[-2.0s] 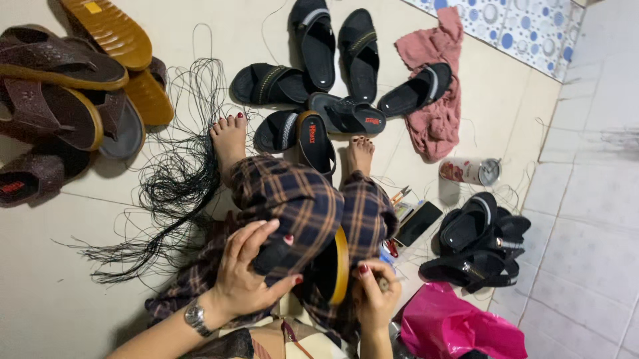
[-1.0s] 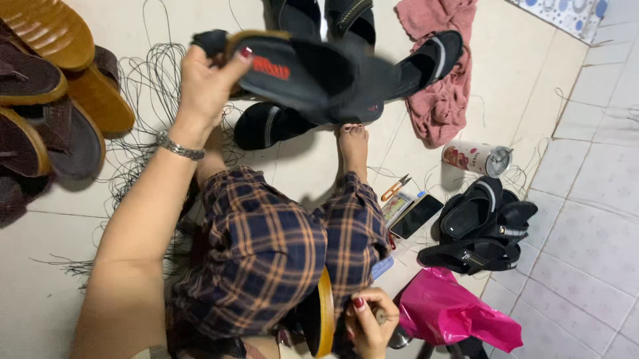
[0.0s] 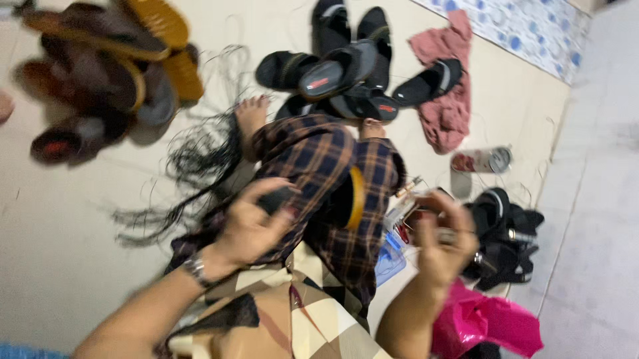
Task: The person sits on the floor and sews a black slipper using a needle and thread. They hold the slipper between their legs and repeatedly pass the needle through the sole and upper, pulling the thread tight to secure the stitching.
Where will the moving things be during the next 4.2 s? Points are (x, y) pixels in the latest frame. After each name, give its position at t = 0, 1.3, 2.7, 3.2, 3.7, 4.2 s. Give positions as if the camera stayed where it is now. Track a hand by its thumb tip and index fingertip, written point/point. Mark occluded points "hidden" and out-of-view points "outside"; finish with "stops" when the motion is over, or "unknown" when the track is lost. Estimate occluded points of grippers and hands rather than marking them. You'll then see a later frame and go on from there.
black slipper with tan sole: (346, 197) (353, 195) (363, 195) (357, 200) stops
wooden-handled sewing awl: (443, 235) (376, 242) (374, 228) (368, 241) (365, 240) (389, 277)
left hand: (288, 212)/(286, 202) (339, 238)/(312, 221) (355, 212)/(344, 208) (333, 240)/(311, 237) (335, 233)/(343, 224) (342, 228)/(354, 205)
right hand: (426, 214)/(434, 201) (375, 250)/(365, 228) (371, 235)/(364, 217) (368, 252)/(369, 238) (367, 248)/(365, 233) (380, 284)/(382, 253)

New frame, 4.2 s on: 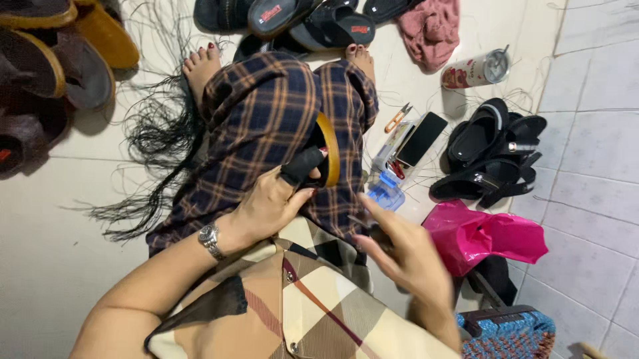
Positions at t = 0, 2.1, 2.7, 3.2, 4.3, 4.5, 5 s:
black slipper with tan sole: (323, 150) (322, 149) (323, 148) (320, 150) (324, 150) (321, 162) (319, 164)
wooden-handled sewing awl: (371, 229) (367, 202) (365, 219) (358, 195) (343, 189) (345, 215) (337, 214)
left hand: (311, 188)/(319, 159) (304, 189)/(282, 194) (312, 180)/(288, 175) (100, 145)/(52, 135) (320, 182)/(315, 163) (299, 221)/(286, 216) (300, 210)/(300, 199)
right hand: (364, 238)/(360, 206) (357, 203)/(364, 179) (331, 210)/(331, 207) (364, 207)/(343, 182) (346, 199)/(327, 184) (347, 227)/(336, 211) (347, 220)/(339, 207)

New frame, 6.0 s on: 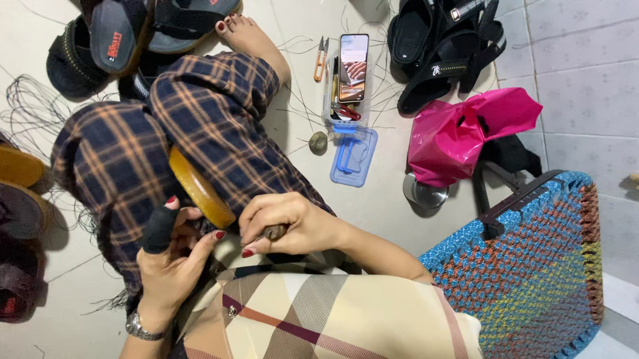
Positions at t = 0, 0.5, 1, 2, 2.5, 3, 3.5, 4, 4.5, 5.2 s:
black slipper with tan sole: (200, 187) (201, 187) (205, 184) (184, 185) (178, 182) (173, 172) (161, 198) (180, 177) (195, 161) (199, 193)
wooden-handled sewing awl: (272, 232) (276, 231) (295, 208) (180, 190) (253, 179) (274, 190) (288, 270) (261, 205) (262, 201) (263, 226)
left hand: (213, 237)/(175, 201) (213, 238)/(169, 202) (211, 244)/(192, 205) (233, 226)/(202, 214) (215, 226)/(207, 217) (208, 199)/(204, 193) (21, 255)/(6, 252) (227, 226)/(184, 225) (234, 197)/(204, 202) (217, 277)/(207, 251)
right hand: (250, 252)/(245, 244) (261, 248)/(253, 241) (300, 216)/(278, 218) (177, 193)/(170, 147) (236, 197)/(213, 165) (241, 196)/(247, 196) (280, 276)/(250, 272) (270, 215)/(229, 205) (270, 209)/(231, 198) (270, 233)/(254, 222)

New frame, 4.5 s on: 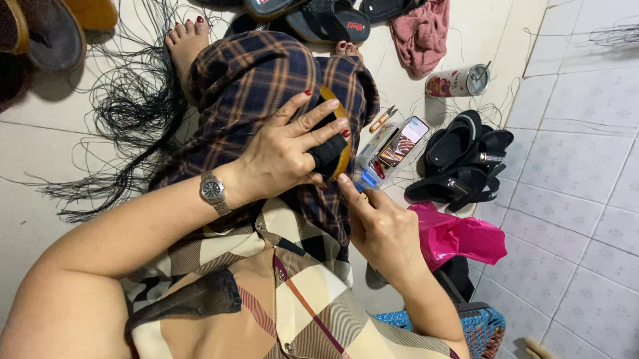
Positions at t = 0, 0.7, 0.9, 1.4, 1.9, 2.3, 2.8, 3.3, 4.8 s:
black slipper with tan sole: (334, 135) (321, 159) (319, 154) (319, 152) (320, 155) (314, 153) (314, 153) (315, 149) (309, 54)
wooden-handled sewing awl: (359, 196) (338, 215) (335, 215) (364, 241) (372, 233) (327, 235) (557, 269) (352, 221) (381, 224)
left hand: (328, 178)/(306, 167) (299, 232)/(307, 207) (300, 217)/(307, 197) (310, 202)/(320, 174) (321, 204)/(322, 184) (282, 231)/(290, 214) (72, 108)/(24, 92) (288, 202)/(289, 181) (81, 123)/(78, 126)
right hand: (354, 206)/(342, 179) (337, 224)/(334, 207) (335, 224)/(331, 207) (344, 249)/(347, 223) (351, 233)/(352, 235) (305, 235)/(300, 218) (542, 243)/(579, 256) (325, 218)/(343, 184) (355, 217)/(354, 205)

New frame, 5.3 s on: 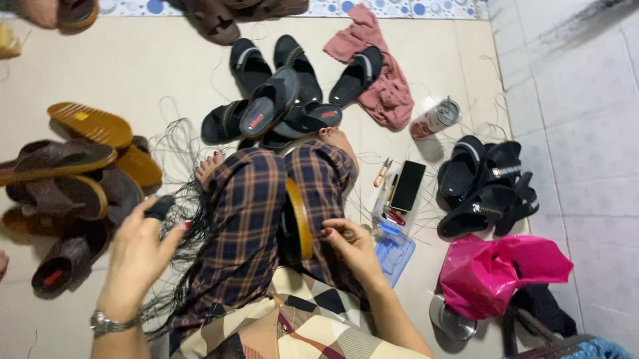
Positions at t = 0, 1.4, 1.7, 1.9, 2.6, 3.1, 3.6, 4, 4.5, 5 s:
black slipper with tan sole: (296, 219) (296, 219) (296, 219) (296, 219) (296, 219) (296, 219) (292, 212) (297, 202) (285, 183) (289, 202)
wooden-handled sewing awl: (344, 235) hidden hidden hidden hidden (301, 90) (334, 219) (314, 231) (303, 234) (318, 254)
black flip-flop with red logo: (270, 103) (267, 73) (297, 57) (297, 57) (303, 92) (261, 98) (286, 113) stops
black flip-flop with red logo: (307, 118) (315, 102) (358, 82) (345, 80) (342, 104) stops
right hand: (329, 232)/(325, 226) (304, 104)/(303, 90) (355, 68)/(360, 54) (351, 76)/(360, 57) (304, 102)/(303, 99) (286, 100)/(281, 84) (311, 217)/(312, 184) (291, 232)/(296, 189) (284, 225)/(285, 194) (306, 254)/(306, 233)

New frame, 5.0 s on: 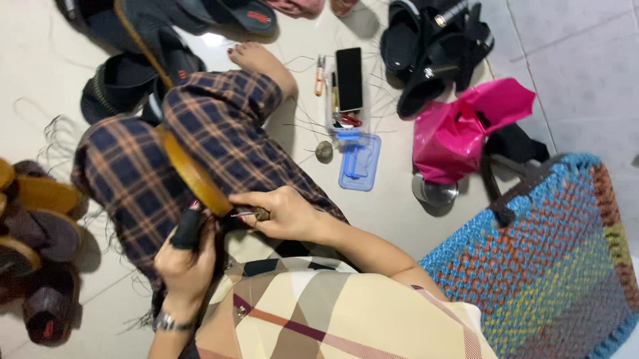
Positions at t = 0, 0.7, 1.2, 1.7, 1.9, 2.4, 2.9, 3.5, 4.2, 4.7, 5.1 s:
black slipper with tan sole: (195, 175) (192, 173) (194, 171) (194, 171) (194, 171) (202, 164) (206, 154) (198, 166) (212, 172) (210, 171) (212, 167)
wooden-handled sewing awl: (257, 213) (271, 181) (316, 143) (264, 190) (254, 201) (251, 196) (251, 188) (249, 203) (269, 205) (285, 206) (316, 183)
left hand: (211, 223)/(196, 207) (177, 226)/(169, 205) (106, 274)/(81, 243) (27, 276)/outside (216, 245)/(174, 236) (241, 209)/(208, 203) (245, 196)/(219, 193) (230, 217)/(218, 216) (235, 226)/(234, 209) (236, 214)/(222, 193) (241, 199)/(225, 182)
right hand: (244, 219)/(231, 199) (253, 189)/(244, 183) (310, 147)/(306, 135) (275, 196)/(245, 181) (262, 209)/(229, 201) (261, 203)/(223, 198) (262, 189)/(225, 188) (258, 208)/(230, 205) (286, 207)/(259, 203) (264, 226)/(267, 219) (299, 202)/(310, 204)

